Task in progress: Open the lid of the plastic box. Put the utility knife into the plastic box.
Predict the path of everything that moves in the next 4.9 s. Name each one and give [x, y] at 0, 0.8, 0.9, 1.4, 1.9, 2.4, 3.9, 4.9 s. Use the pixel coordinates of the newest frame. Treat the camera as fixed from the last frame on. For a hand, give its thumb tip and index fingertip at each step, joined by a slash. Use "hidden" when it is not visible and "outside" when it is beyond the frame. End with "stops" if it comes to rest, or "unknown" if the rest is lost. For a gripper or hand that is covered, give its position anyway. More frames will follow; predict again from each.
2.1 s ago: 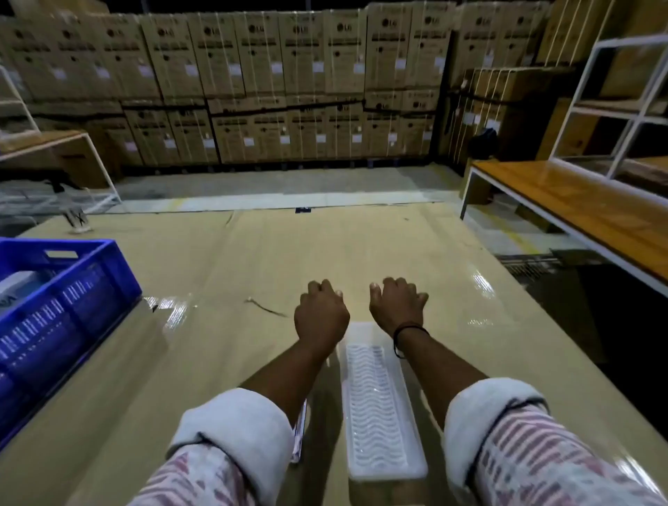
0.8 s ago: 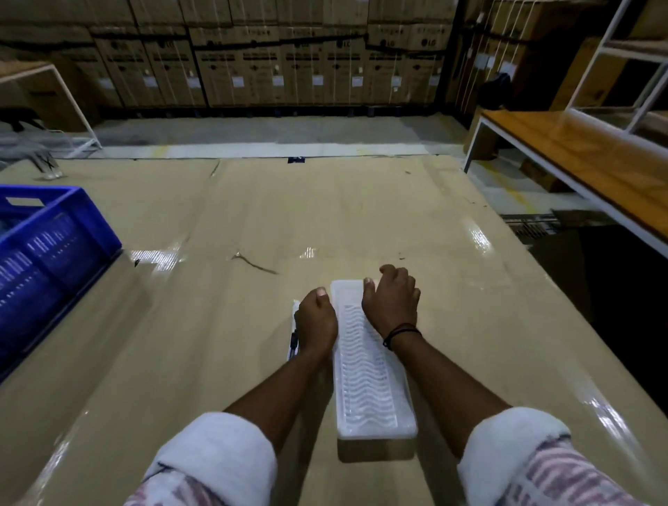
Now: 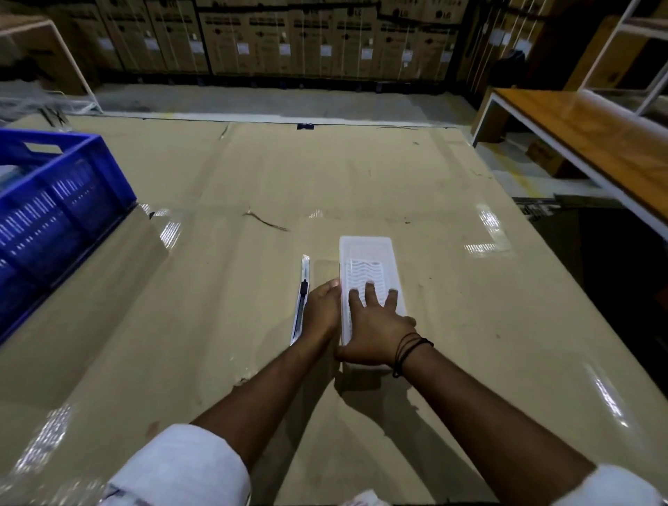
utility knife: [302, 299] [302, 299] [302, 299] [302, 299] [302, 299] [306, 297] [359, 222] [359, 221]
left hand: [339, 284]/[354, 283] [351, 289]/[357, 287] [348, 290]/[357, 288] [335, 289]/[338, 282] [287, 299]/[284, 285] [302, 311]/[285, 313] [370, 281]/[348, 205] [373, 276]/[346, 195]
right hand: [336, 352]/[353, 287] [423, 306]/[408, 268] [439, 307]/[426, 277] [452, 320]/[456, 299] [411, 290]/[405, 274] [324, 273]/[318, 263] [350, 188]/[345, 207] [352, 199]/[349, 180]

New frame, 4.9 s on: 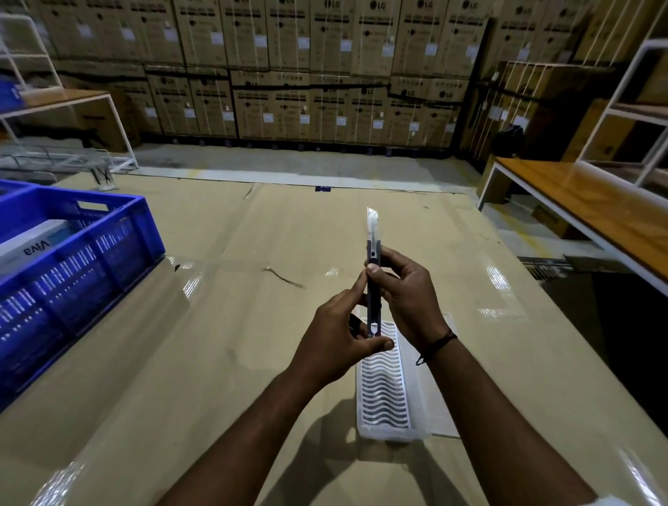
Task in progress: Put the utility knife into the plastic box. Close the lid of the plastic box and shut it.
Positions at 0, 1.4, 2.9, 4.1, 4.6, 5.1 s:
utility knife: [374, 282] [373, 291] [381, 360] [386, 373] stops
left hand: [391, 342]/[366, 264] [388, 342]/[364, 277] [359, 365]/[354, 360] [360, 365]/[355, 364] stops
right hand: [371, 267]/[368, 250] [373, 295]/[368, 273] [376, 361]/[375, 357] [419, 377]/[467, 368] [440, 353]/[444, 353] [384, 343]/[391, 345]

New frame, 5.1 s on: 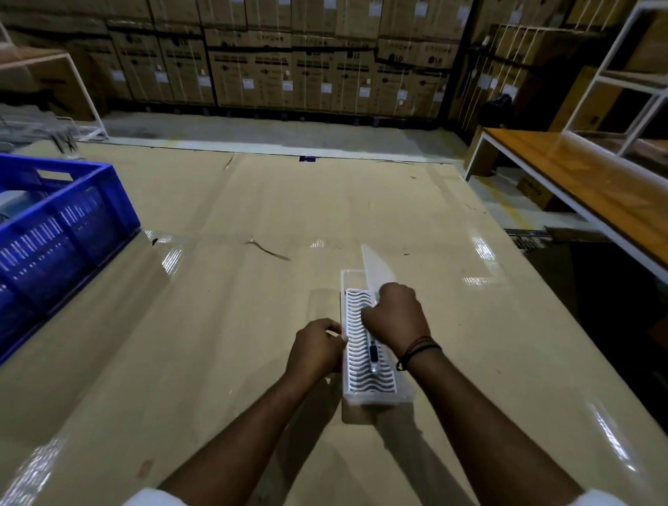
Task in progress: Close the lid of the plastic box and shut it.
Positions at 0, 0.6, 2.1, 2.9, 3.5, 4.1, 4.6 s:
left hand: [345, 336]/[344, 336] [334, 346]/[348, 344] [350, 335]/[332, 311] [360, 290]/[344, 266] [354, 293]/[335, 270] [352, 317]/[335, 294] [361, 304]/[346, 295]
right hand: [370, 312]/[378, 314] [338, 329]/[347, 332] [389, 335]/[403, 313] [379, 286]/[390, 266] [387, 294]/[393, 283] [376, 320]/[381, 295] [379, 310]/[384, 289]

